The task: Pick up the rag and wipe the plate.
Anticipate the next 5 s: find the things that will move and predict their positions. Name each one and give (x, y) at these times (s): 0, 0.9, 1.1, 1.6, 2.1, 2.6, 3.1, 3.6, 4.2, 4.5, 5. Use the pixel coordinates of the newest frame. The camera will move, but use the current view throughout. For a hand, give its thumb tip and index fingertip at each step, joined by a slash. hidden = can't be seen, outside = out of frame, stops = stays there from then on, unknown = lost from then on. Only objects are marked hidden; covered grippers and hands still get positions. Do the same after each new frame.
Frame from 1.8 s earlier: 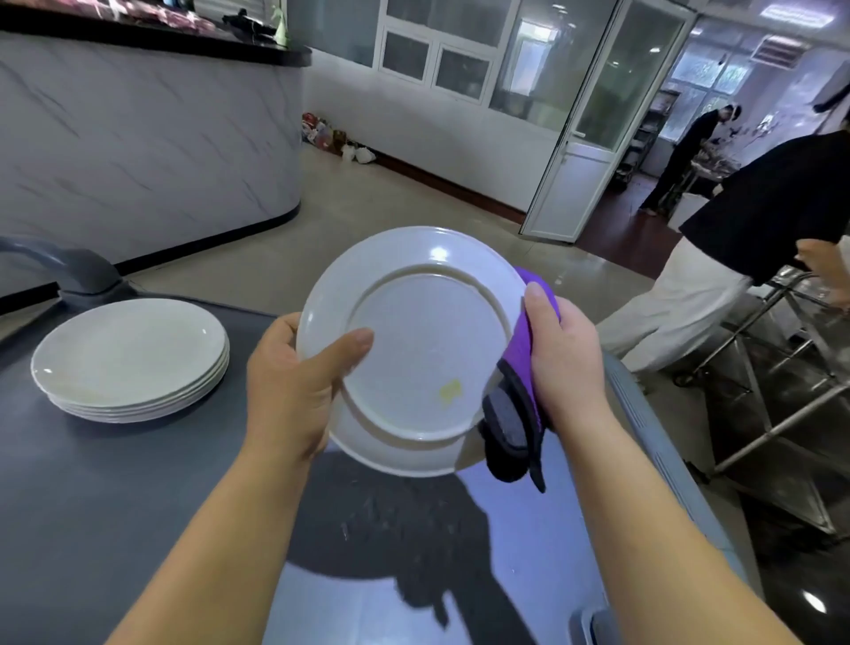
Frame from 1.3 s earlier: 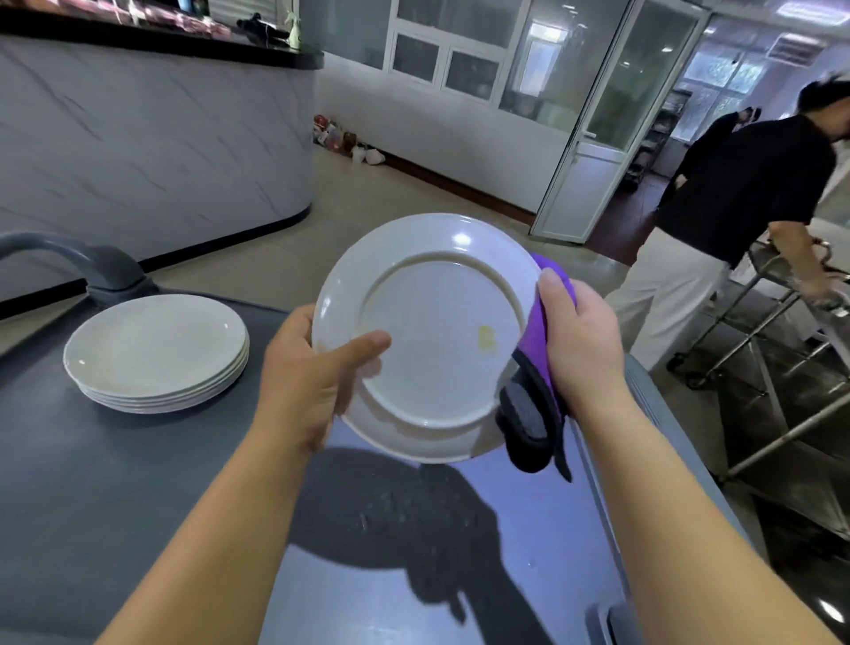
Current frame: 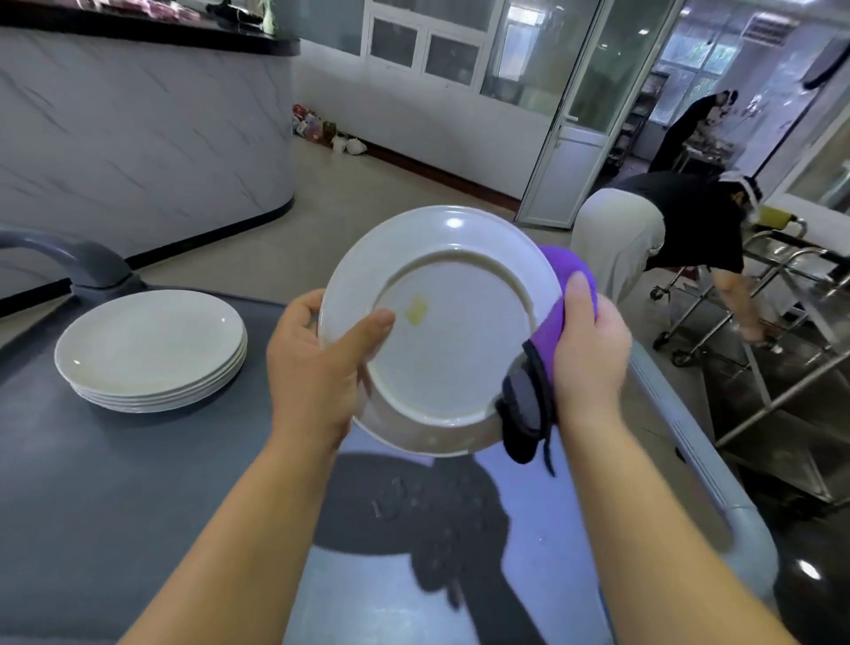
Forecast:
purple rag with black trim: (539, 362) (516, 377) (526, 366) (497, 381) (417, 269) (446, 331) (408, 359) (544, 426) (544, 447) (517, 434) (410, 431)
white plate with yellow mark underneath: (441, 330) (449, 297) (443, 309) (411, 303) (389, 321) (394, 315) (407, 335) (446, 312) (460, 372) (435, 344) (269, 360)
left hand: (396, 313)/(353, 295) (409, 320)/(394, 303) (374, 299)/(372, 282) (353, 291)/(369, 292) (359, 288)/(367, 303) (339, 284)/(352, 302) (356, 296)/(371, 316) (426, 327)/(439, 333) (495, 427)/(466, 423) (389, 370)/(361, 360) (191, 392)/(205, 384)
right hand: (581, 276)/(556, 307) (570, 297)/(541, 314) (571, 285)/(545, 298) (519, 339)/(513, 337) (416, 309)/(407, 257) (467, 364)/(449, 321) (452, 382)/(408, 357) (534, 367)/(512, 344) (537, 365)/(534, 380) (520, 350)/(520, 375) (369, 360)/(366, 368)

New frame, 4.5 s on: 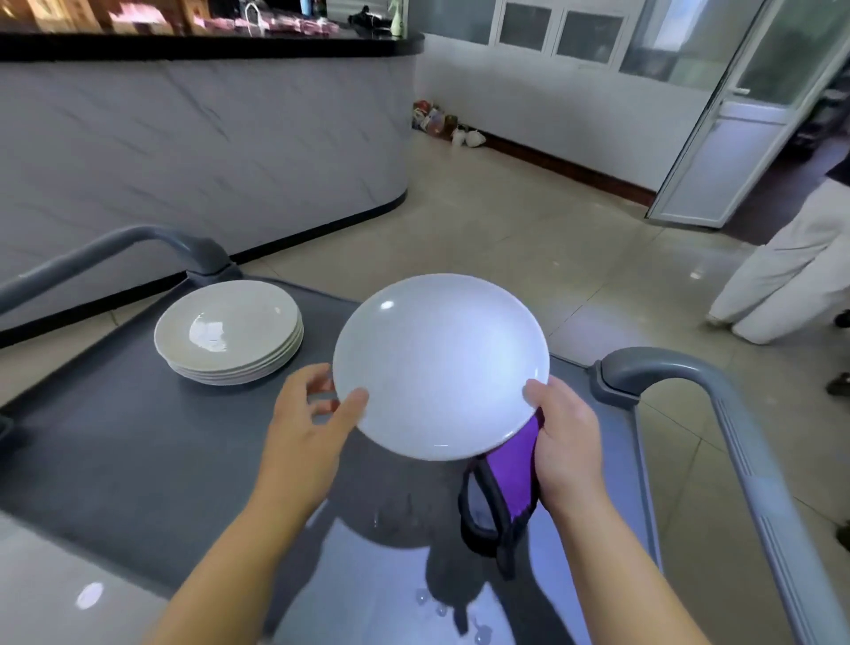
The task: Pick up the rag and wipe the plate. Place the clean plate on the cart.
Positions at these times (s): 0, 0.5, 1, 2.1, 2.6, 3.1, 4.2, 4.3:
purple rag with black trim: (505, 485) (406, 452) (340, 414) (359, 451) (517, 532) (591, 533) (589, 529) (590, 525)
white plate with yellow mark underneath: (441, 366) (291, 358) (208, 330) (221, 320) stops
white plate: (488, 403) (488, 403) (488, 403) (488, 403) (488, 403) (482, 388) (456, 401) (458, 397)
left hand: (370, 389)/(349, 374) (214, 379)/(226, 374) (150, 346)/(158, 348) (217, 407)/(200, 416) (385, 429)/(368, 441) (445, 411)/(420, 421) (411, 416)/(409, 406) (418, 405)/(421, 400)
right hand: (525, 389)/(526, 417) (378, 371)/(378, 378) (317, 347)/(332, 353) (328, 395)/(341, 378) (476, 483)/(480, 453) (567, 471)/(593, 464) (587, 464)/(601, 468) (592, 462)/(604, 465)

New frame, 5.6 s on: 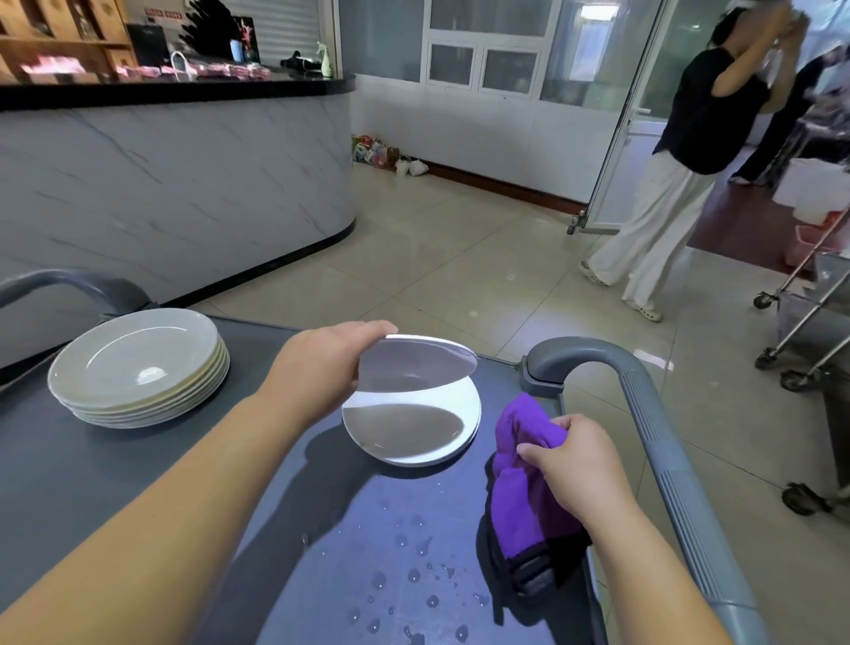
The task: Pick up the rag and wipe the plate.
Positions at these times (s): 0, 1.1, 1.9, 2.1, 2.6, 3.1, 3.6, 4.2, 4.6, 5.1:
purple rag with black trim: (525, 495) (420, 387) (406, 365) (399, 368) (381, 366) (367, 361) (376, 363) (379, 348) (387, 368) (383, 383)
white plate: (412, 362) (373, 416) (344, 375) (342, 350) (327, 348) (308, 353) (317, 363) (317, 346) (332, 334) (338, 328)
left hand: (345, 355)/(394, 328) (320, 372)/(332, 345) (281, 330)/(301, 320) (267, 310)/(274, 309) (251, 317)/(258, 319) (227, 305)/(221, 300) (230, 302)/(229, 297) (232, 290)/(230, 279) (235, 307)/(228, 315) (242, 317)/(230, 331)
right hand: (522, 444)/(539, 447) (416, 371)/(423, 330) (403, 327)/(439, 274) (408, 319)/(452, 282) (388, 314)/(431, 273) (362, 320)/(400, 265) (369, 320)/(403, 271) (368, 304)/(402, 252) (390, 312)/(417, 280) (393, 323)/(437, 298)

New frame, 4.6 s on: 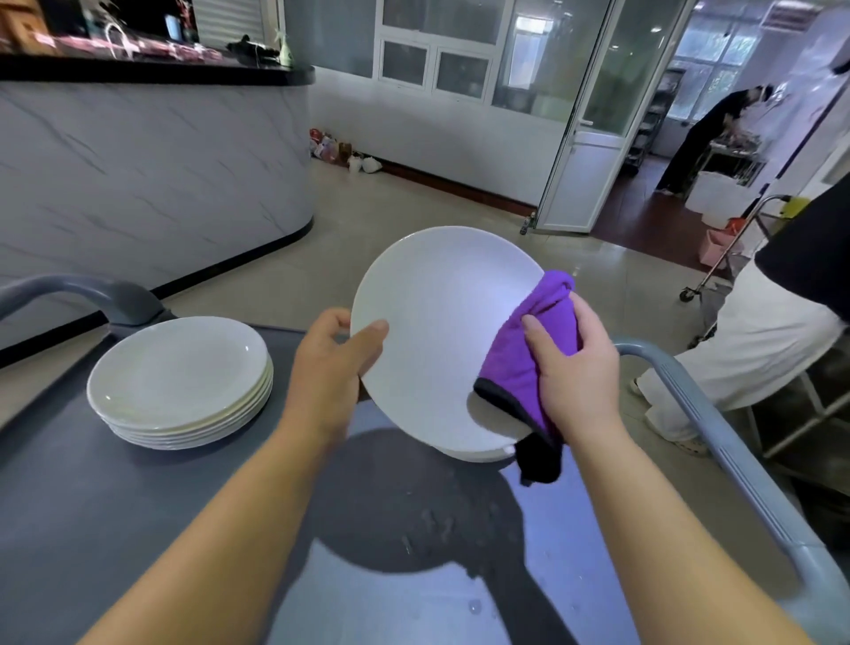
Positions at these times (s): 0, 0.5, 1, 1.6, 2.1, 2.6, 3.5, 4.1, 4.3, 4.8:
purple rag with black trim: (522, 370) (518, 384) (499, 401) (493, 413) (519, 356) (416, 393) (453, 397) (574, 489) (579, 468) (536, 371)
white plate: (452, 339) (459, 333) (452, 337) (445, 335) (426, 353) (408, 348) (455, 378) (476, 412) (475, 423) (452, 426)
left hand: (379, 316)/(375, 325) (387, 325)/(378, 341) (383, 328)/(381, 333) (366, 311)/(376, 303) (361, 320)/(377, 314) (340, 309)/(363, 313) (399, 337)/(403, 336) (456, 363)/(402, 327) (464, 416)/(420, 373) (462, 409)/(399, 397)
right hand: (527, 318)/(546, 287) (534, 328)/(563, 303) (523, 350)/(562, 331) (510, 372)/(552, 351) (510, 358)/(541, 307) (456, 431)/(415, 394) (466, 467)/(460, 395) (513, 425)/(509, 393) (522, 419)/(528, 376) (542, 356)/(528, 330)

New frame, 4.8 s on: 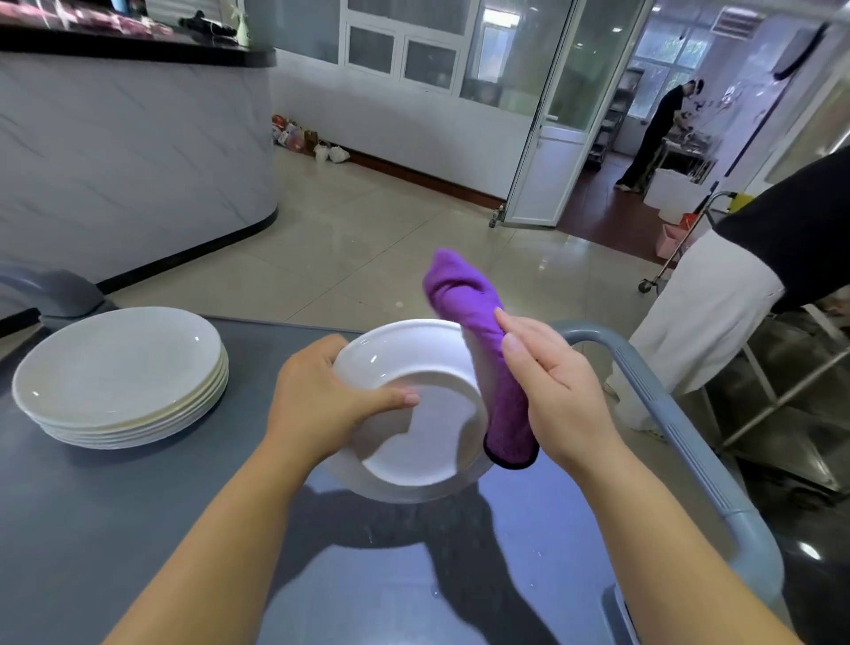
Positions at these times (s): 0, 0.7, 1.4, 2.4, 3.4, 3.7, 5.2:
purple rag with black trim: (491, 352) (498, 361) (515, 361) (522, 373) (540, 376) (498, 402) (533, 369)
white plate: (409, 411) (417, 396) (424, 362) (426, 356) (439, 361) (440, 331) (442, 367)
left hand: (419, 394)/(355, 383) (415, 382)/(359, 373) (409, 362)/(372, 329) (403, 342)/(361, 322) (417, 341)/(382, 311) (420, 334)/(383, 317) (417, 324)/(396, 318)
right hand: (497, 337)/(484, 313) (523, 320)/(512, 319) (541, 298)/(528, 313) (538, 299)/(530, 325) (543, 301)/(538, 311) (544, 351)/(533, 357) (553, 315)/(546, 318)

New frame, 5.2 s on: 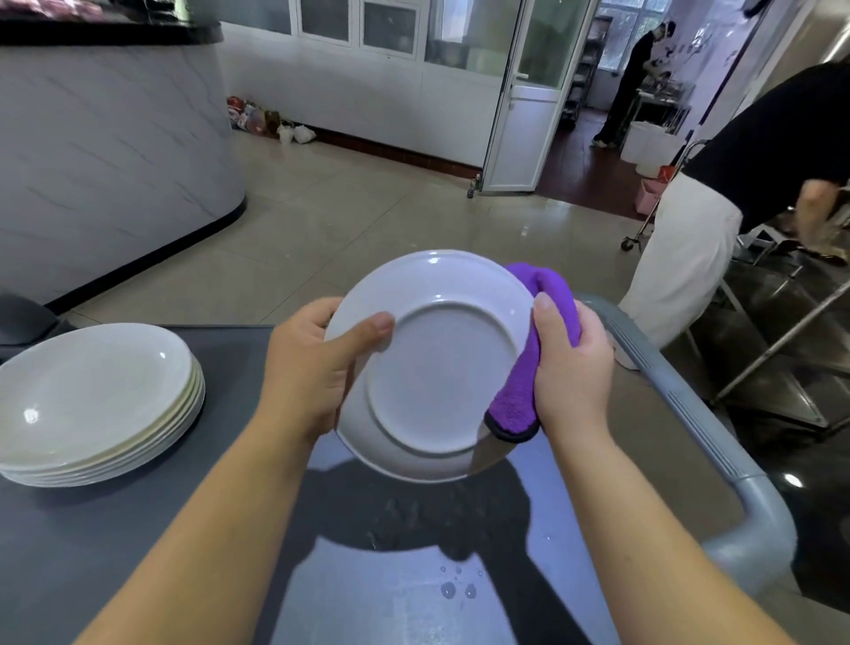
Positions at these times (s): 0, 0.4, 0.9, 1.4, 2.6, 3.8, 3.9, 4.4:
purple rag with black trim: (529, 356) (486, 411) (504, 352) (413, 382) (491, 394) (511, 405) (489, 406) (340, 397)
white plate: (430, 366) (429, 324) (405, 348) (373, 332) (392, 350) (396, 384) (363, 401) (125, 432)
left hand: (398, 323)/(375, 317) (369, 304)/(351, 318) (356, 319)/(338, 349) (332, 299)/(311, 337) (375, 341)/(351, 362) (327, 414)/(315, 415) (282, 430)/(277, 428) (27, 490)/(27, 485)
right hand: (545, 296)/(538, 300) (531, 361)/(516, 372) (494, 348)/(530, 302) (399, 428)/(400, 372) (496, 360)/(494, 345) (486, 370)/(490, 372) (463, 377)/(468, 374) (313, 402)/(323, 379)

